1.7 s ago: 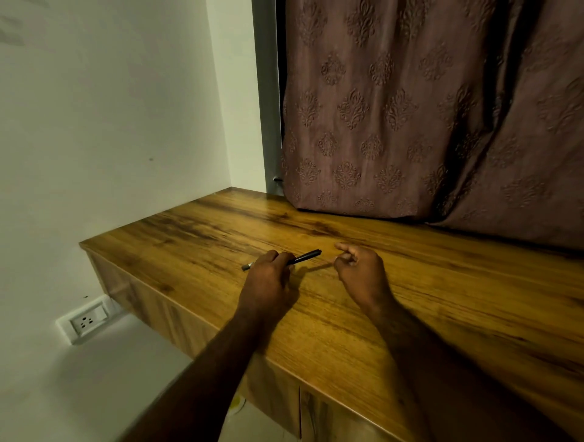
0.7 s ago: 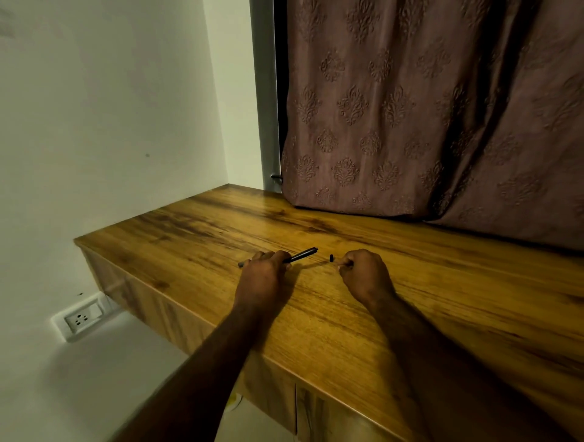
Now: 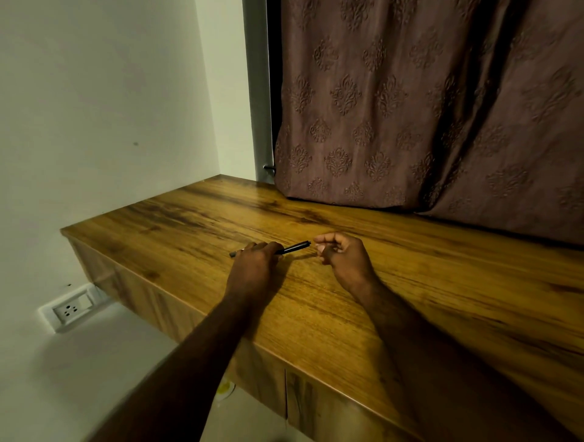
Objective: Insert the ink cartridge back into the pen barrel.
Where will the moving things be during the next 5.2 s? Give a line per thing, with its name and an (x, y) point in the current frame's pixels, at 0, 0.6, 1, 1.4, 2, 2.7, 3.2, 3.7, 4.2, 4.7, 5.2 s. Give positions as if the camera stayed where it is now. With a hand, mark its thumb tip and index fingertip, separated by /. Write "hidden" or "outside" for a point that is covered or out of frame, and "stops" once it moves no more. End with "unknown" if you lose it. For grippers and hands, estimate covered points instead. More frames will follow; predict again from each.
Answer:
right hand: (320, 246)/(314, 240) (318, 246)/(315, 243) (318, 246)/(315, 242) (317, 243)/(314, 243) (317, 241)/(315, 243) (329, 246)/(331, 237) (326, 242)/(323, 239) (322, 249)/(320, 244) (322, 248)/(323, 242) (319, 247)/(318, 246) (317, 238)/(318, 252)

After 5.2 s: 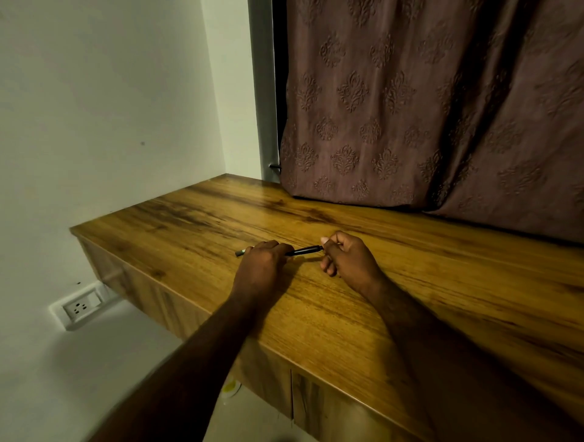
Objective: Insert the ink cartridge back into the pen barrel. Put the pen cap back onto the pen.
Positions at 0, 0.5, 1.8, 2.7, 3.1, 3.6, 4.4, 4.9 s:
black click pen: (297, 252) (297, 251) (314, 229) (335, 203) stops
left hand: (296, 259)/(295, 253) (300, 255)/(295, 252) (297, 261)/(297, 255) (278, 260)/(285, 245) (283, 261)/(293, 249) (287, 258)/(294, 245) (289, 256)/(296, 243) (290, 254)/(297, 240)
right hand: (323, 238)/(324, 251) (322, 242)/(322, 247) (334, 201)/(316, 206) (367, 173)/(347, 189) (364, 173)/(345, 191) (368, 174)/(348, 192) stops

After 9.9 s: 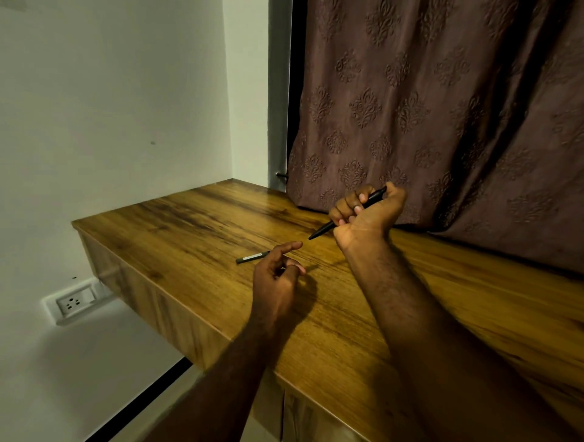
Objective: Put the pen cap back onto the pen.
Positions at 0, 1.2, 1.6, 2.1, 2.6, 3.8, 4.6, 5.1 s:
black click pen: (348, 213) (346, 214) (345, 216) (343, 218) (325, 225) (325, 210) (317, 208) (321, 205)
left hand: (291, 266)/(300, 243) (290, 267)/(300, 243) (292, 266)/(300, 244) (291, 267)/(301, 244) (299, 252)/(304, 252) (289, 264)/(291, 237) stops
right hand: (383, 184)/(363, 200) (380, 183)/(361, 200) (379, 184)/(361, 201) (380, 185)/(355, 203) (344, 195)/(332, 202) (328, 198)/(352, 177) (319, 196)/(345, 174) (323, 193)/(350, 171)

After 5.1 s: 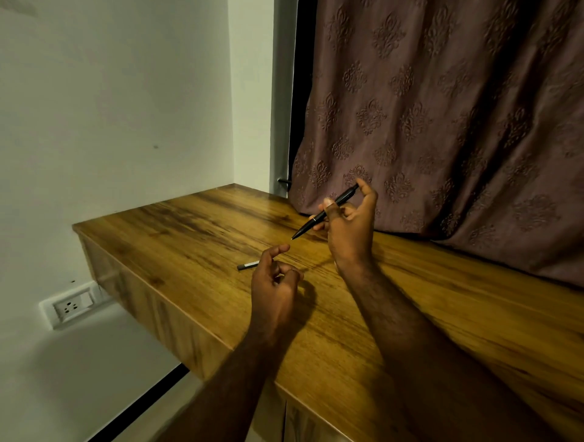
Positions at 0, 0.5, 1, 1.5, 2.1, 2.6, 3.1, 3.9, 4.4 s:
right hand: (327, 200)/(354, 180) (327, 198)/(354, 179) (325, 198)/(350, 178) (325, 198)/(356, 176) (323, 200)/(349, 179) (326, 198)/(353, 178) (329, 195)/(357, 177) (329, 189)/(352, 164) (325, 189)/(344, 158)

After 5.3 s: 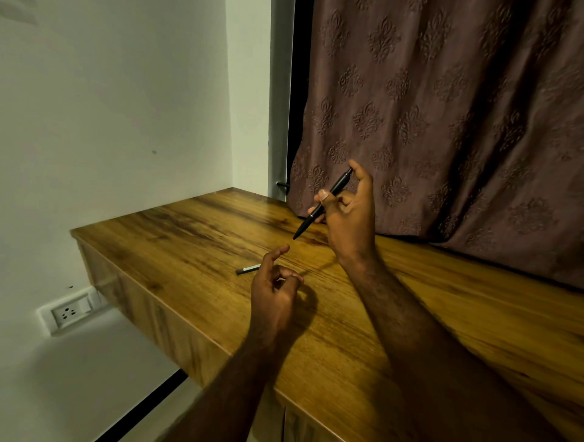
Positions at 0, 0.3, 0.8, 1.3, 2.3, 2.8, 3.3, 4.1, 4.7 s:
black click pen: (323, 203) (324, 204) (323, 203) (324, 204) (324, 207) (331, 234) (332, 234) (348, 227) (345, 225)
left hand: (294, 276)/(291, 245) (294, 277)/(291, 245) (295, 276)/(290, 245) (296, 276)/(292, 245) (295, 263)/(290, 243) (300, 264)/(302, 263) (302, 267)/(304, 265) (302, 282)/(306, 268) (301, 286)/(308, 266)
right hand: (324, 191)/(347, 162) (325, 191)/(348, 162) (325, 191)/(349, 162) (325, 190)/(348, 161) (330, 194)/(344, 170) (364, 200)/(342, 214) (363, 196)/(340, 220) (379, 192)/(358, 218) (375, 188)/(354, 216)

